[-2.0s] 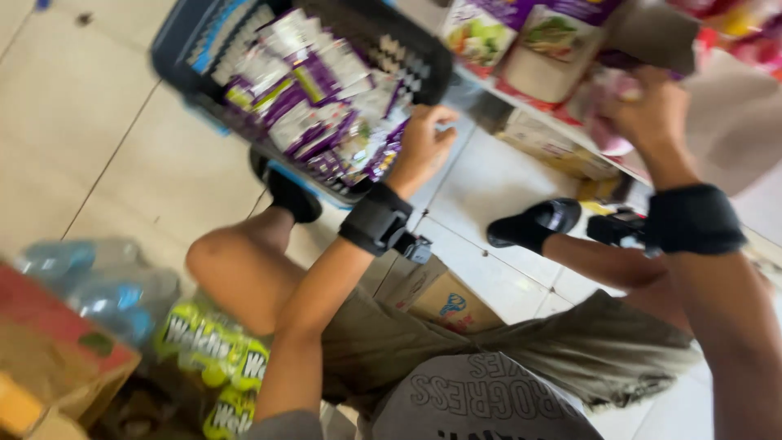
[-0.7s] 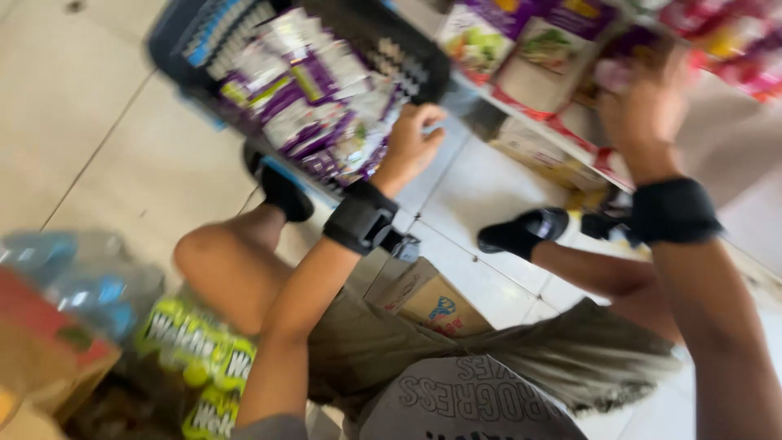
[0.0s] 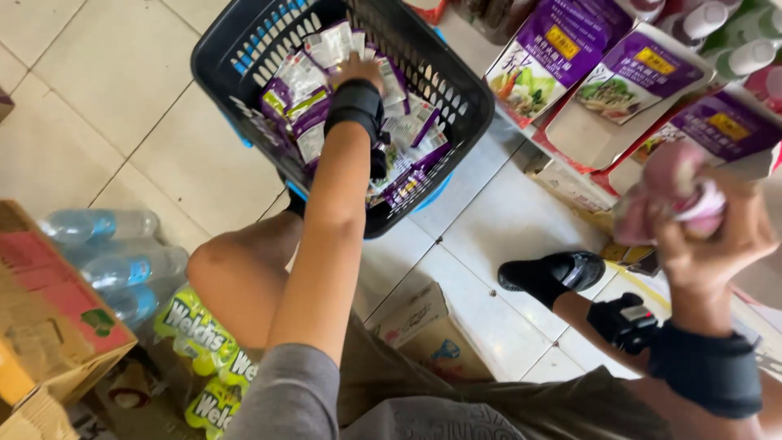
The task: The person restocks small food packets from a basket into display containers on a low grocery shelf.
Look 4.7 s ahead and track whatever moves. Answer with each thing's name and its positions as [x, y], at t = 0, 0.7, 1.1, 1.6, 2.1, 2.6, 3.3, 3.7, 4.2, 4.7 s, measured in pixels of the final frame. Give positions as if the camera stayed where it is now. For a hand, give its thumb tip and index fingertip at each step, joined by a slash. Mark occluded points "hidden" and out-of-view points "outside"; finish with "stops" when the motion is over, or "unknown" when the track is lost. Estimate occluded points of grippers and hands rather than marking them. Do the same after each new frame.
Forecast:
pink cloth: [670, 196] [681, 160] [509, 181] [537, 147] [471, 139] [511, 155] [562, 251] [604, 225] outside outside
purple soup base packet: hidden [424, 70] [518, 139] [473, 192] [430, 177] [446, 141] [499, 225] [526, 172] [778, 206] [760, 193]
left hand: [380, 82]/[367, 55] [418, 27]/[451, 46] [490, 108]/[548, 113] [470, 143]/[505, 138] [424, 132]/[465, 119] [420, 98]/[462, 82] [479, 192]/[496, 170] [513, 186]/[518, 163] [525, 248]/[535, 216] [510, 259]/[515, 232]
right hand: [671, 205]/[702, 185] [662, 182]/[705, 159] [485, 202]/[505, 175] [506, 174]/[541, 147] [459, 164]/[479, 128] [489, 177]/[515, 144] [553, 256]/[546, 225] [600, 229]/[611, 189] outside outside

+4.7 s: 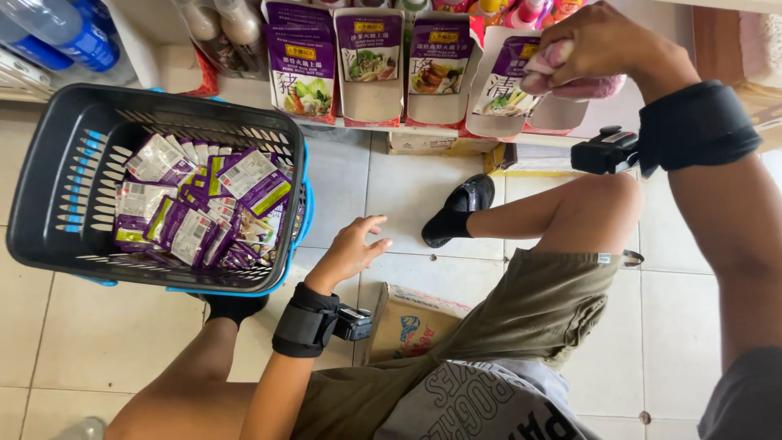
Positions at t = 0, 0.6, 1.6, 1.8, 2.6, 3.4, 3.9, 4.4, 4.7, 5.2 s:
pink cloth: [562, 68] [536, 62] [511, 62] [508, 58] [526, 79] [385, 203] [404, 182] [351, 132] [315, 156] [302, 183]
purple soup base packet: [513, 78] [501, 56] [497, 66] [495, 63] [499, 67] [511, 71] stops
purple soup base packet: hidden hidden hidden hidden hidden hidden [224, 152] [312, 152] [336, 133] [332, 156]
left hand: [391, 243]/[385, 220] [401, 248]/[392, 217] [397, 248]/[390, 221] [395, 249]/[388, 222] [357, 220]/[356, 202] [263, 186]/[258, 171] [213, 163]/[211, 161] [290, 165]/[303, 151] [282, 167]/[300, 154] [290, 179]/[306, 151]
right hand: [546, 90]/[538, 49] [525, 79]/[522, 45] [505, 76]/[514, 54] [508, 77]/[515, 50] [505, 72]/[521, 53] [381, 203]/[371, 178] [398, 180]/[406, 151] [358, 160]/[372, 111] [331, 188]/[332, 137] [314, 207]/[302, 164]

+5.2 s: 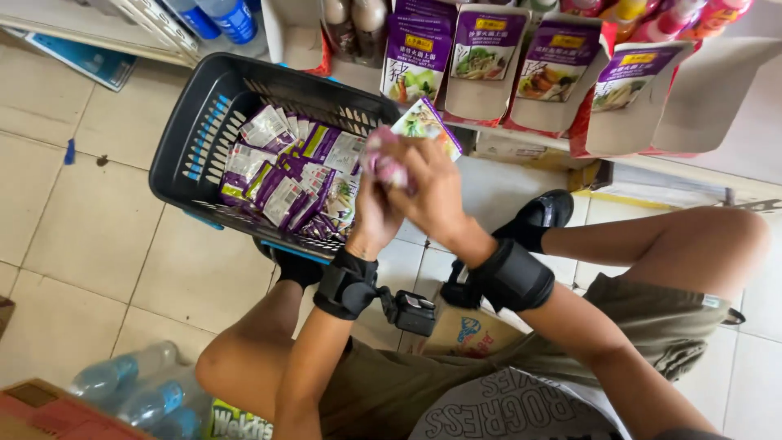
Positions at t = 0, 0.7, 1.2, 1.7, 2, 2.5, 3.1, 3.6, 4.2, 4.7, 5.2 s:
pink cloth: [386, 161] [416, 96] [433, 184] [487, 158] [485, 173] [472, 183] [460, 185] [447, 193] [504, 124] [510, 111] [501, 81]
purple soup base packet: [413, 141] [378, 171] [391, 184] [412, 61] [405, 54] [408, 64] stops
purple soup base packet: hidden hidden hidden hidden hidden hidden hidden hidden [375, 95] [455, 153] [440, 135]
left hand: [372, 157]/[389, 134] [316, 169]/[357, 148] [353, 164]/[384, 160] [400, 42]/[412, 35] [397, 25]/[412, 25] [405, 44]/[406, 46] [307, 116]/[306, 112] [353, 141]/[333, 126] [351, 110]/[363, 91] [445, 137]/[465, 111] [422, 128]/[437, 122]
right hand: [393, 186]/[389, 143] [417, 109]/[423, 84] [431, 187]/[422, 151] [488, 154]/[494, 133] [487, 172]/[491, 156] [475, 183]/[481, 167] [462, 184]/[465, 167] [448, 192]/[452, 179] [514, 132]/[522, 109] [505, 133]/[538, 80] [492, 98]/[512, 61]

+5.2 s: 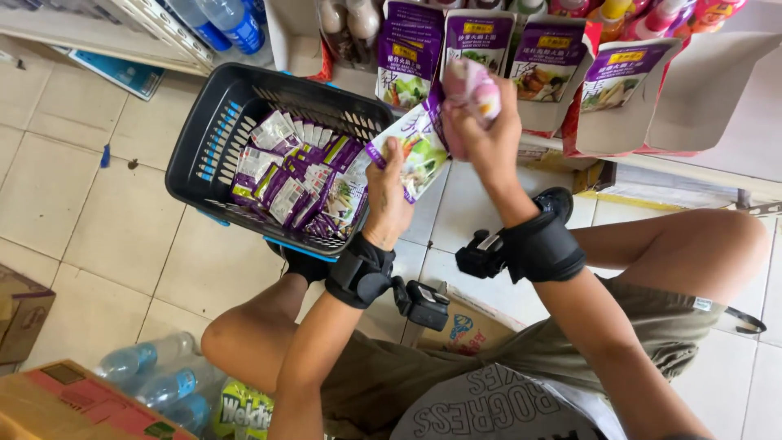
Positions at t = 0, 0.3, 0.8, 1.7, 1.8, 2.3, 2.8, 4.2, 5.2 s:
pink cloth: [468, 100] [458, 170] [410, 83] [488, 115] [497, 138] [475, 175] [407, 167] [402, 160] [438, 216]
purple soup base packet: [413, 149] [399, 168] [357, 104] [386, 96] [386, 92] [395, 79] [405, 75] [387, 79] [385, 78]
left hand: [394, 142]/[412, 138] [386, 152]/[397, 153] [401, 166]/[386, 148] [379, 100]/[391, 93] [373, 88]/[389, 86] [369, 51]/[363, 84] [382, 63]/[382, 71] [390, 41]/[339, 92] [285, 170]/[272, 173]
right hand: [459, 116]/[477, 82] [466, 160]/[455, 134] [408, 90]/[397, 59] [478, 117]/[496, 92] [487, 139]/[502, 116] [471, 174]/[463, 143] [419, 183]/[408, 164] [391, 175]/[392, 147] [437, 221]/[439, 204]

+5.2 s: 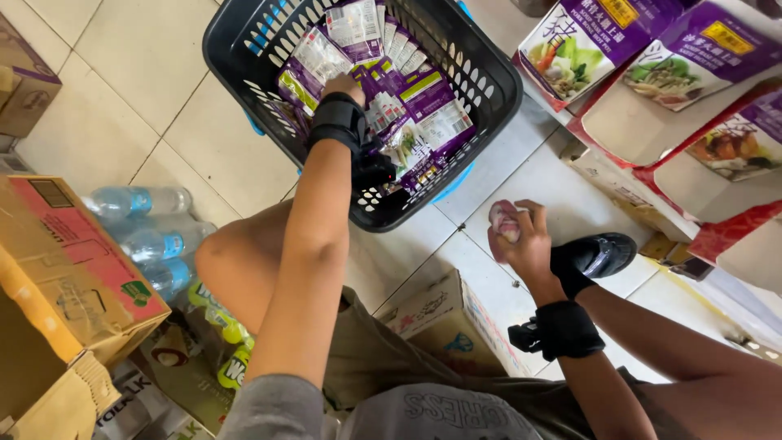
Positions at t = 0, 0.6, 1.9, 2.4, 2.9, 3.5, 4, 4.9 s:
pink cloth: [505, 227] [635, 163] [525, 181] [514, 209] [557, 246] [610, 246] outside outside
purple soup base packet: hidden [528, 121] [478, 206] [491, 136] [519, 205] [550, 245] [760, 224] [725, 200]
left hand: [359, 93]/[344, 89] [491, 113]/[512, 99] [470, 160]/[506, 171] [457, 126]/[464, 134] [530, 180]/[530, 173] [542, 263]/[545, 242] [528, 240]/[532, 210] unknown
right hand: [501, 232]/[513, 217] [650, 164]/[699, 129] [516, 201]/[549, 171] [502, 234]/[534, 203] [556, 250]/[576, 208] [611, 263]/[642, 223] outside [749, 231]/[781, 193]

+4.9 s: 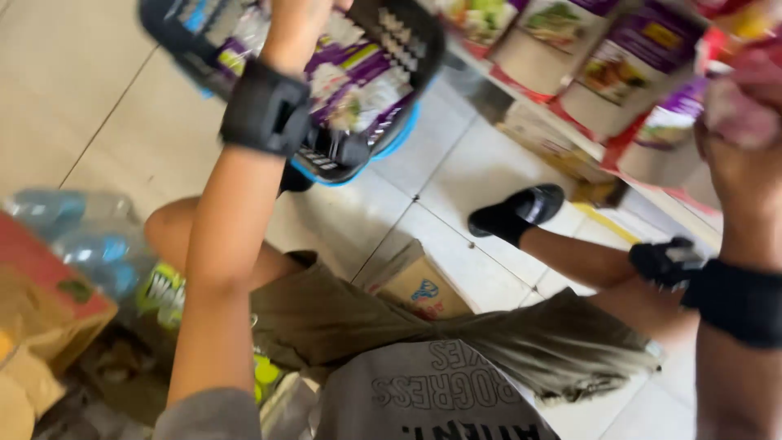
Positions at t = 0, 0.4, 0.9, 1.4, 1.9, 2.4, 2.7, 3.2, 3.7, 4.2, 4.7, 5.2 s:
pink cloth: [739, 116] [486, 193] [512, 166] [521, 178] [536, 206] [643, 128] [473, 108] [441, 138] [520, 103] [647, 152] [731, 148] [664, 132]
purple soup base packet: [678, 112] [722, 134] [722, 134] [722, 134] [722, 134] [722, 134] [722, 134] [722, 134] [722, 134] [722, 134] hidden hidden
purple soup base packet: hidden hidden [369, 32] [535, 106] [528, 147] [482, 111] [530, 97] [475, 84] [442, 81] [590, 142] [711, 132] [691, 102]
right hand: [700, 135]/[726, 95] [479, 202]/[486, 179] [499, 169]/[518, 145] [559, 140]/[510, 121] [560, 178]/[515, 141] [648, 133]/[669, 102] [480, 142]/[522, 91] [454, 153]/[474, 108] [498, 126]/[531, 85] [629, 179]/[637, 126] [712, 163]/[716, 119] [649, 153]/[666, 135]

